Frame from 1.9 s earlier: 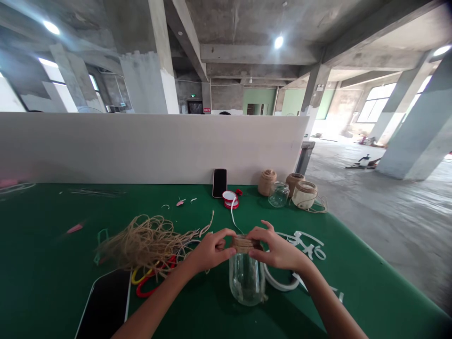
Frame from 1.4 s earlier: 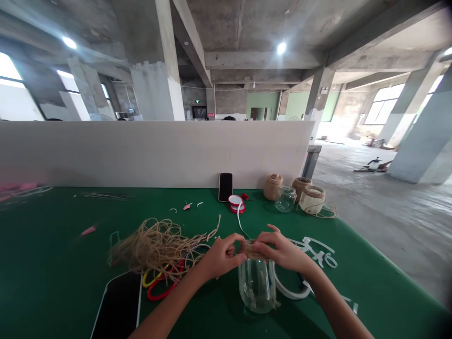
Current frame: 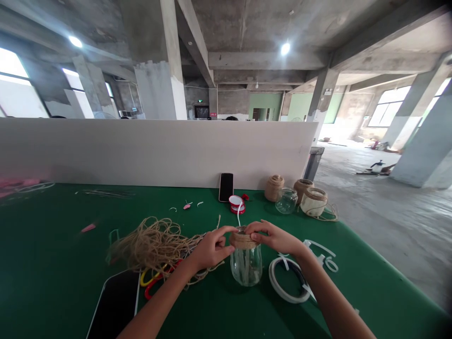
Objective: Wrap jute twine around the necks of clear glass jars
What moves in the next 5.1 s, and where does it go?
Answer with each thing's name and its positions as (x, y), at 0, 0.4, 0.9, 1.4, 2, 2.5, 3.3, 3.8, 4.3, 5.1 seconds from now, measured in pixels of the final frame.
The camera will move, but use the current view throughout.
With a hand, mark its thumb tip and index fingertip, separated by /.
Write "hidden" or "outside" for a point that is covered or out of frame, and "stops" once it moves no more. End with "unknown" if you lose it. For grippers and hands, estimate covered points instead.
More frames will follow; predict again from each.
clear glass jar with twine-wrapped neck: (246, 260) (247, 263) (250, 261) (248, 266) (248, 263) (249, 266) (254, 265) (248, 268) stops
right hand: (249, 234)/(244, 237) (241, 237)/(241, 245) (247, 237)/(250, 247) (253, 237)/(252, 247) (255, 235)/(257, 247) (256, 238)/(253, 246) (252, 234)/(260, 245) (253, 234)/(258, 245) (248, 236)/(250, 247) (249, 236)/(251, 246)

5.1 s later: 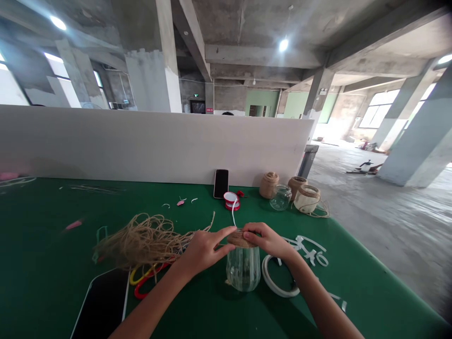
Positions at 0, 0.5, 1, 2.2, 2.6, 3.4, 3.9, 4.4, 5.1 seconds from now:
left hand: (232, 246)/(236, 229) (235, 247)/(238, 228) (236, 249)/(237, 230) (231, 248)/(233, 231) (230, 247)/(232, 232) (230, 244)/(229, 231) (231, 244)/(233, 231) (240, 254)/(237, 239) (233, 249)/(234, 237)
right hand: (243, 233)/(245, 243) (245, 234)/(246, 244) (247, 237)/(247, 247) (249, 236)/(246, 243) (249, 238)/(244, 242) (247, 235)/(250, 245) (249, 235)/(250, 244) (241, 242)/(246, 251) (247, 238)/(254, 249)

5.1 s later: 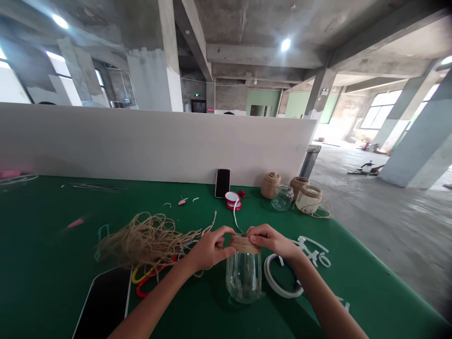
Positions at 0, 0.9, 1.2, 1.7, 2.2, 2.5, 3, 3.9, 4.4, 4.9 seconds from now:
left hand: (236, 249)/(236, 237) (239, 252)/(239, 237) (238, 253)/(241, 235) (238, 253)/(242, 236) (238, 253)/(242, 234) (239, 255)/(244, 231) (233, 247)/(234, 232) (241, 256)/(242, 237) (235, 250)/(236, 233) (237, 247)/(240, 230)

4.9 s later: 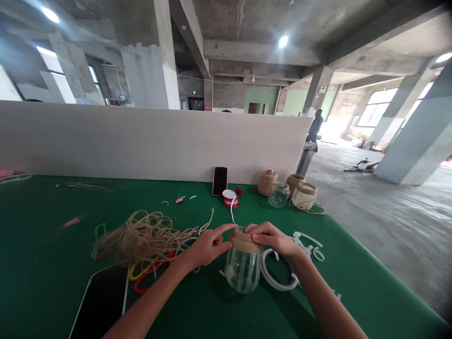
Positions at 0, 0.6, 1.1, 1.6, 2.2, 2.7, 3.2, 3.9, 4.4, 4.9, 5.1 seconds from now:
clear glass jar with twine-wrapped neck: (244, 264) (243, 271) (244, 268) (246, 269) (249, 271) (246, 271) (250, 272) (257, 277) (256, 278) (261, 277) (260, 277)
tangled pile of jute twine: (140, 238) (140, 238) (140, 238) (140, 238) (140, 238) (140, 238) (140, 238) (138, 242) (143, 244) (132, 243) (121, 252)
length of jute twine: (246, 243) (240, 247) (244, 244) (244, 245) (245, 247) (243, 246) (244, 246) (252, 253) (251, 256) (259, 253) (259, 252)
left hand: (233, 243)/(235, 226) (238, 256)/(238, 238) (233, 248)/(234, 231) (235, 252)/(235, 234) (237, 255)/(240, 236) (233, 253)/(237, 235) (233, 249)/(238, 232) (191, 267)/(193, 263) (135, 237)/(147, 224) (97, 223)/(101, 215) (156, 244)/(172, 227)
right hand: (252, 237)/(257, 249) (241, 240)/(243, 250) (248, 237)/(255, 248) (248, 237)/(251, 247) (244, 241)/(247, 250) (243, 247)/(250, 252) (245, 252)/(244, 251) (260, 264)/(261, 263) (260, 269)/(262, 267) (269, 262)/(268, 259) (269, 262)/(268, 259)

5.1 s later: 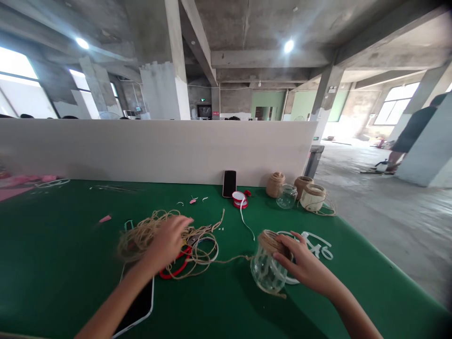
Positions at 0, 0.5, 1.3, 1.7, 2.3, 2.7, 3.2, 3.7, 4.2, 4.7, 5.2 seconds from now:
clear glass jar with twine-wrapped neck: (269, 265) (271, 266) (270, 266) (272, 266) (268, 275) stops
length of jute twine: (268, 244) (267, 246) (266, 246) (266, 247) (256, 274) (240, 278) (241, 273) (242, 271) (244, 268) (245, 271) (245, 271)
left hand: (179, 235)/(191, 222) (213, 253)/(211, 265) (244, 269)/(249, 272) (239, 267)/(240, 272) (226, 279)/(232, 282) (231, 288)/(237, 285) (235, 274)/(239, 275) (236, 271)/(240, 278) (242, 268)/(244, 276) stops
right hand: (276, 252)/(275, 250) (276, 255)/(276, 252) (276, 256)/(279, 258) (277, 256)/(280, 258) (261, 289)/(262, 272) (244, 274)/(246, 279) (249, 267)/(248, 273) (250, 267)/(249, 273) (252, 271)/(250, 277) (253, 272)/(249, 276) (256, 273)/(251, 278)

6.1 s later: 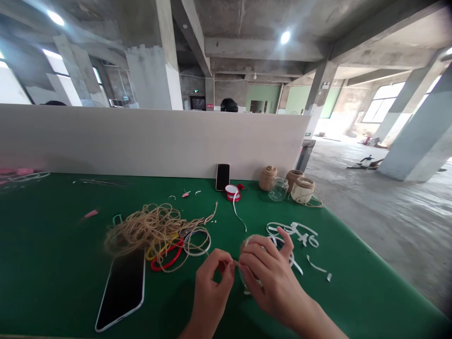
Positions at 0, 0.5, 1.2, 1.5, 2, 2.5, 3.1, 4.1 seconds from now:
clear glass jar with twine-wrapped neck: (255, 265) (255, 265) (255, 265) (255, 265) (255, 265) (255, 265) (258, 265) (262, 274)
length of jute twine: (237, 264) (237, 263) (239, 261) (233, 265) (192, 275) (225, 277) (225, 295) (255, 247)
left hand: (232, 260)/(233, 268) (232, 260)/(232, 268) (228, 257)/(227, 266) (217, 250)/(218, 261) (237, 285)/(242, 271) (209, 242)/(214, 252) (205, 256)/(209, 251) (243, 251)/(246, 254)
right hand: (247, 263)/(242, 268) (248, 268)/(242, 274) (255, 247)/(256, 268) (244, 283)/(239, 232) (223, 284)/(221, 237) (258, 270)/(251, 243) (277, 268)/(267, 278) (257, 239)/(264, 253)

